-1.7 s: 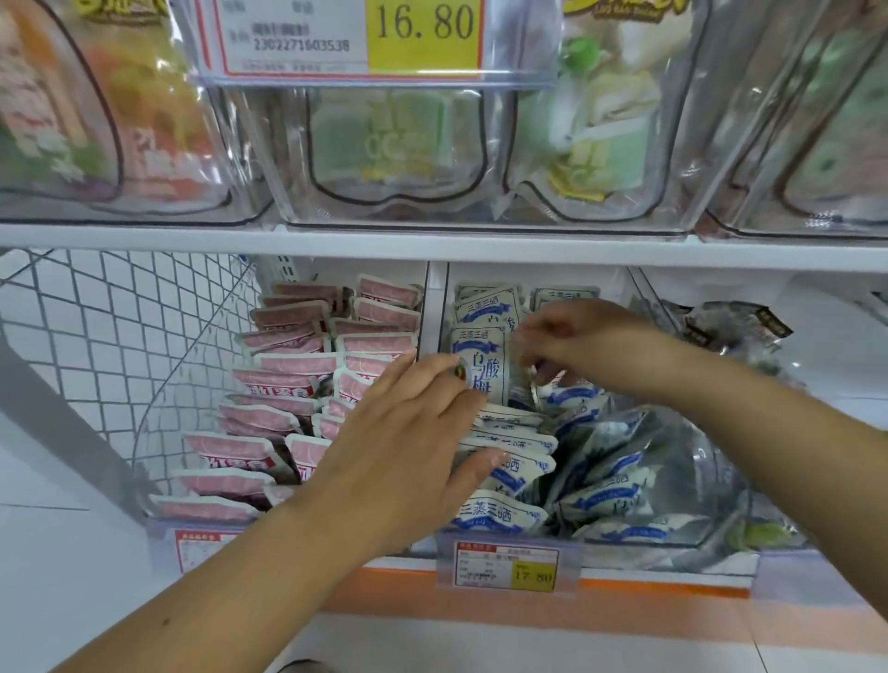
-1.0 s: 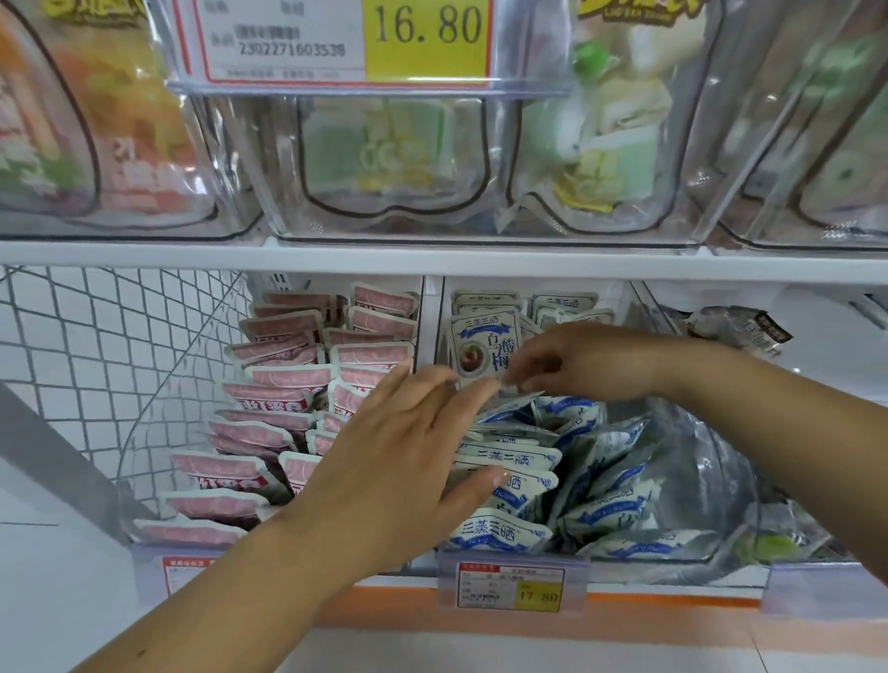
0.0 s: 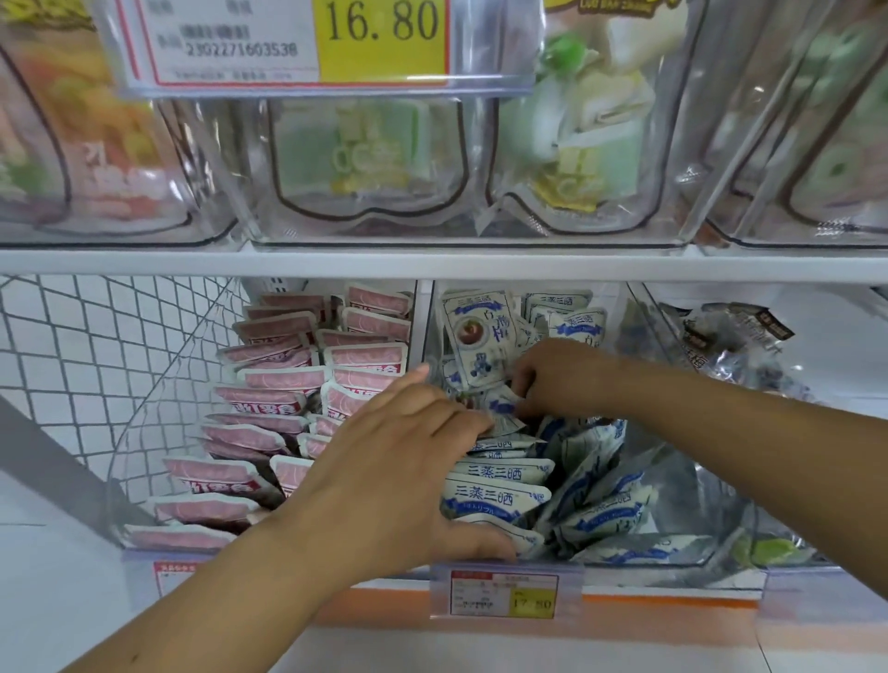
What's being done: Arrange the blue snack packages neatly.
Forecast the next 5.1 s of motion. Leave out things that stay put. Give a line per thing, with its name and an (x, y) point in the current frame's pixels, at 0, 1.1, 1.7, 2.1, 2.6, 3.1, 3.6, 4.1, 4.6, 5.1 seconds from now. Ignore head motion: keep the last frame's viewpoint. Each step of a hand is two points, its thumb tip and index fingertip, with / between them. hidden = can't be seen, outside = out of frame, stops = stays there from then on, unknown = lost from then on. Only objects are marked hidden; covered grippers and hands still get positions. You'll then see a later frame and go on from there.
blue and white snack packet: (481, 336) (485, 351) (484, 382) (468, 367) hidden hidden hidden hidden hidden hidden
blue and white snack packet: hidden hidden hidden hidden (480, 323) (462, 329) (474, 325) (477, 326) (471, 330) (473, 323)
left hand: (533, 555)/(490, 431) (537, 536)/(475, 417) (536, 550)/(493, 382) (540, 546)/(480, 381) (505, 398)/(502, 369) (481, 367)/(474, 379) (546, 448)/(509, 346) (469, 410)/(445, 319) (451, 416)/(437, 327) (453, 412)/(440, 327)
right hand: (511, 415)/(527, 411) (494, 356)/(505, 312) (500, 332)/(480, 347) (479, 366)/(493, 373) (507, 316)/(502, 315) (477, 323)/(481, 322) (487, 336)/(497, 314) (483, 328)/(501, 322) (481, 348)/(495, 355) (486, 318)/(495, 317)

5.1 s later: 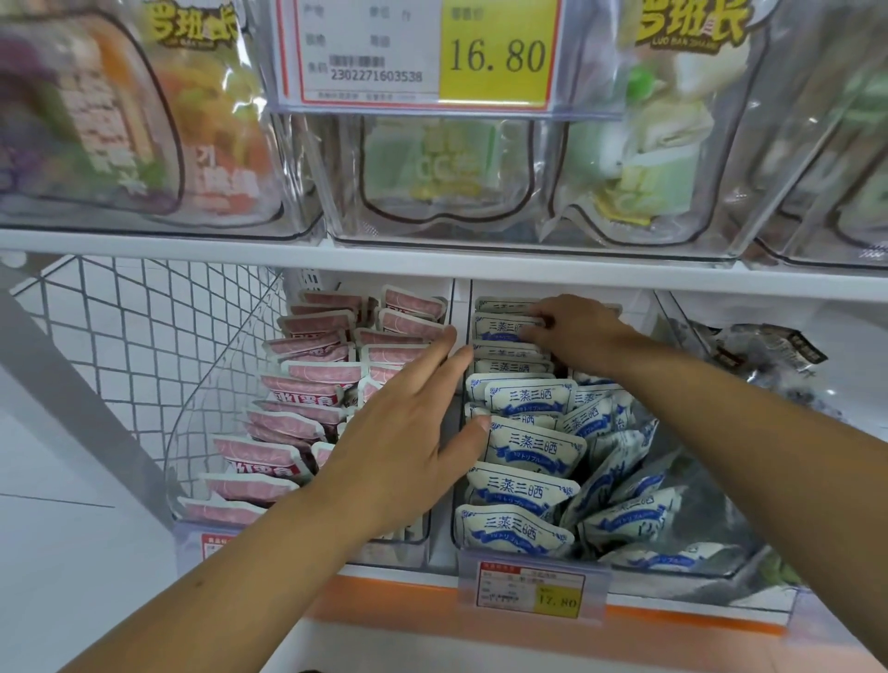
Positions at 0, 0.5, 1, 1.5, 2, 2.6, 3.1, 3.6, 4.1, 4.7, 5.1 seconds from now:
blue and white snack packet: hidden hidden hidden hidden (604, 485) (614, 469) (636, 474) (615, 435) (622, 416) (611, 404) (616, 404)
left hand: (491, 412)/(480, 330) (490, 411)/(476, 327) (525, 481)/(521, 398) (608, 504)/(607, 426) (591, 492)/(586, 444) (602, 498)/(611, 459) (614, 487)/(636, 446) (595, 445)/(588, 400) (576, 441)/(572, 411) (579, 421)/(565, 354) (577, 427)/(563, 362)
right hand: (518, 326)/(526, 326) (499, 330)/(504, 338) (510, 382)/(523, 378) (637, 494)/(608, 461) (644, 479)/(623, 461) (667, 455)/(634, 417) (657, 440)/(621, 422) (627, 449)/(627, 441) (625, 401)/(650, 399) (603, 396)/(597, 385) (600, 363)/(610, 359)

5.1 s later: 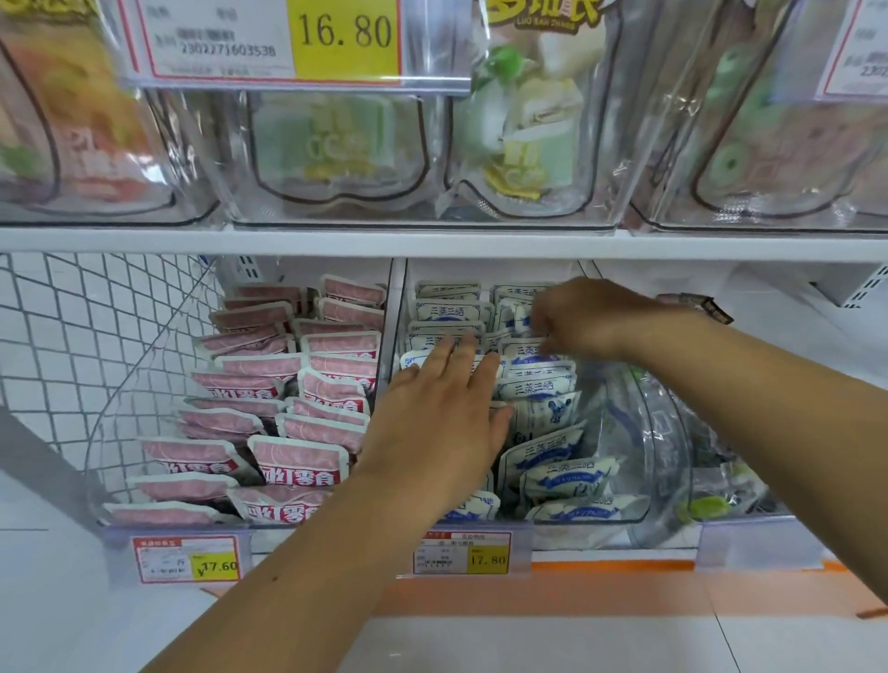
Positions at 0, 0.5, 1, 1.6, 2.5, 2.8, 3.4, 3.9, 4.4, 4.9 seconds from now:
blue and white snack packet: hidden hidden hidden hidden hidden hidden (541, 391) (542, 407) (618, 397) (579, 387)
left hand: (508, 398)/(495, 338) (514, 397)/(501, 330) (514, 395)/(493, 340) (515, 396)/(498, 333) (486, 420)/(484, 380) (478, 398)/(483, 379) (426, 404)/(443, 396) (482, 390)/(488, 367) (559, 477)/(536, 426) (558, 484)/(576, 463)
right hand: (533, 337)/(543, 333) (530, 335)/(536, 322) (519, 356)/(517, 340) (525, 348)/(514, 309) (526, 387)/(542, 372) (533, 379)/(538, 365) (549, 362)/(556, 372) (558, 389)/(559, 398) (626, 357)/(627, 367) (584, 342)/(575, 331)

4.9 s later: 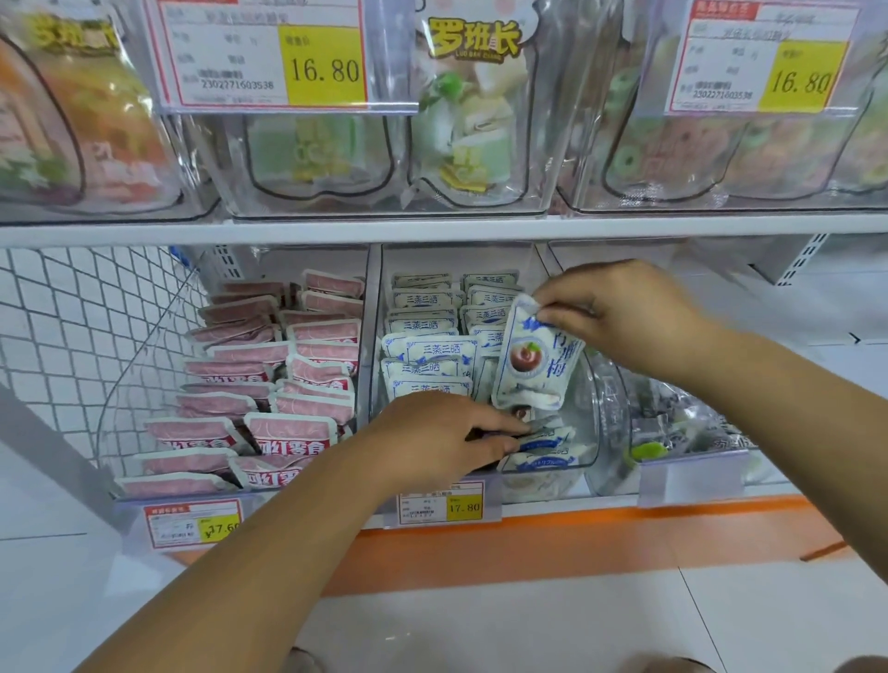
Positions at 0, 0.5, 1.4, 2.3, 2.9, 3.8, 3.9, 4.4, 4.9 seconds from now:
blue and white snack packet: (536, 355) (510, 376) (523, 359) (512, 327) (523, 344) (511, 388) (507, 369) (520, 376) (517, 369)
left hand: (520, 437)/(536, 421) (507, 397)/(496, 358) (518, 394)/(514, 382) (512, 331)/(502, 280) (492, 330)/(463, 291) (501, 387)/(502, 387) (505, 375)/(504, 383) (482, 400)/(484, 349) (503, 444)/(489, 381)
right hand: (537, 315)/(530, 307) (507, 369)/(517, 375) (534, 347)/(538, 331) (512, 339)/(508, 308) (527, 351)/(530, 320) (495, 383)/(502, 381) (491, 378)/(514, 376) (516, 342)/(524, 350) (522, 393)/(529, 380)

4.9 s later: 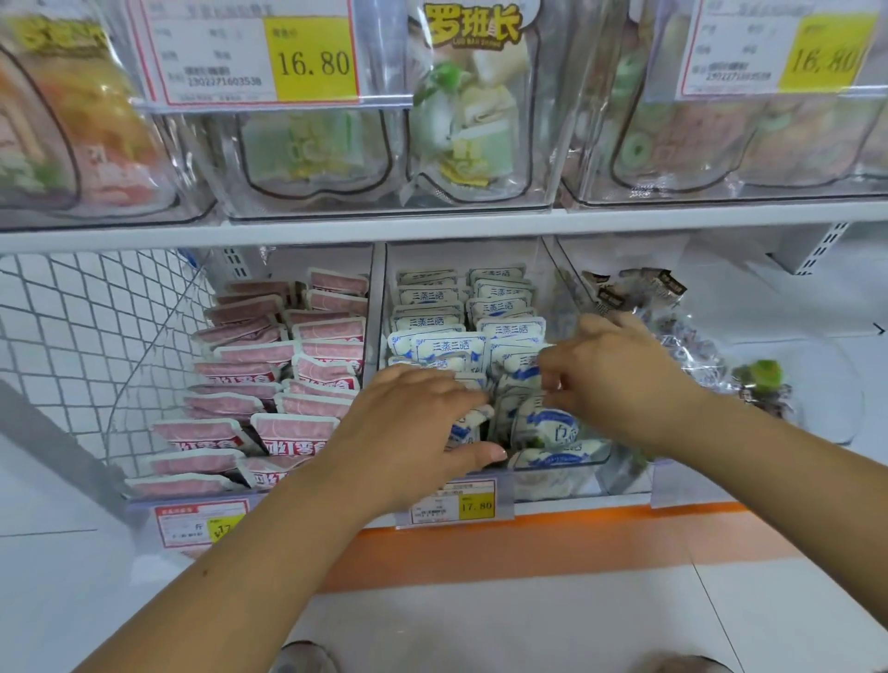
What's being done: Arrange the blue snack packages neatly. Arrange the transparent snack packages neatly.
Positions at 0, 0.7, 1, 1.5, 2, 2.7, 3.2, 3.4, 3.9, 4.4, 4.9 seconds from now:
blue and white snack packet: (448, 350) (435, 336) (424, 342) (425, 356) (425, 356) hidden hidden hidden hidden hidden hidden
transparent plum snack packet: hidden hidden hidden hidden hidden hidden hidden hidden (682, 357) (702, 353) (685, 343)
left hand: (511, 444)/(496, 380) (397, 392)/(376, 319) (402, 396)/(387, 324) (398, 424)/(402, 420) (416, 453)/(418, 412) (466, 443)/(449, 372) (485, 377)/(474, 325) (482, 375)/(475, 327) (676, 381)/(654, 317) (706, 374)/(680, 293) (706, 351)/(703, 311)
right hand: (530, 391)/(537, 377) (451, 313)/(459, 311) (441, 330)/(444, 329) (417, 425)/(431, 427) (436, 391)/(451, 394) (478, 409)/(488, 366) (498, 358)/(485, 329) (498, 398)/(487, 335) (745, 379)/(705, 343) (700, 369)/(692, 323) (714, 350)/(715, 315)

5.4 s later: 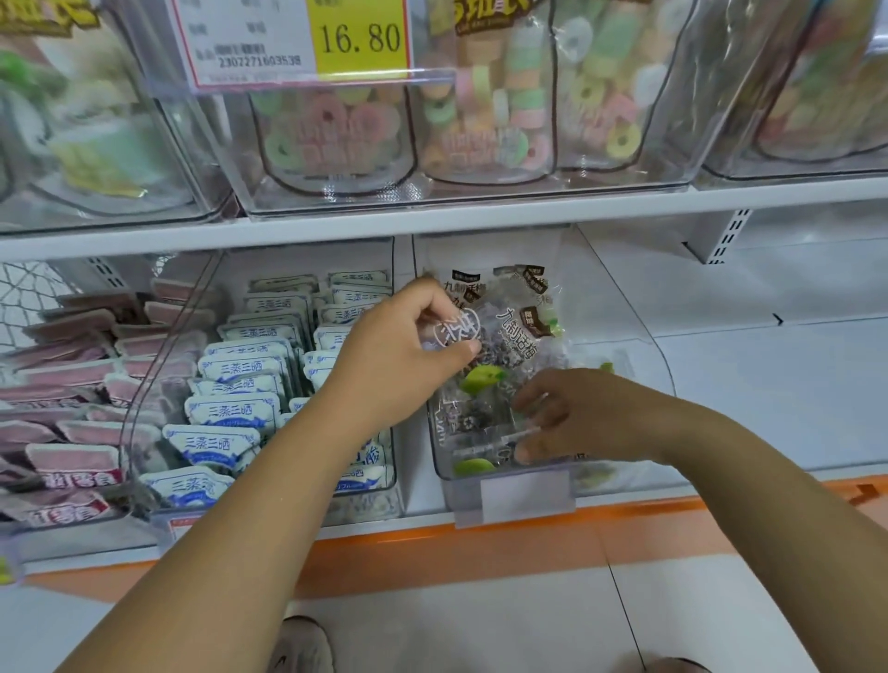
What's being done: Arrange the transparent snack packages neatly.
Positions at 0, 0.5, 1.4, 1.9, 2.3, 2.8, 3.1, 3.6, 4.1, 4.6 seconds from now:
transparent plum snack packet: (469, 350) (482, 316) (470, 297) (477, 312) (504, 331) (458, 329) stops
transparent plum snack packet: (493, 451) (521, 380) (552, 325) (558, 342) (553, 389) (501, 376) (465, 383) (491, 402) hidden hidden
transparent plum snack packet: hidden hidden hidden hidden hidden hidden hidden (496, 347) (512, 355) (500, 404)
left hand: (481, 343)/(460, 327) (473, 311)/(485, 285) (508, 301)/(478, 271) (493, 330)/(499, 295) (535, 372)/(520, 287) (511, 424)/(509, 389) (465, 488)/(487, 455) (464, 469)/(482, 443) (472, 469)/(485, 443) (474, 454)/(487, 426)
right hand: (508, 450)/(511, 411) (540, 357)/(553, 358) (550, 351)/(545, 330) (590, 314)/(579, 299) (541, 384)/(529, 352) (538, 392)/(518, 379) (460, 409)/(437, 365) (536, 379)/(505, 377) (543, 367)/(534, 296) (504, 410)/(506, 381)

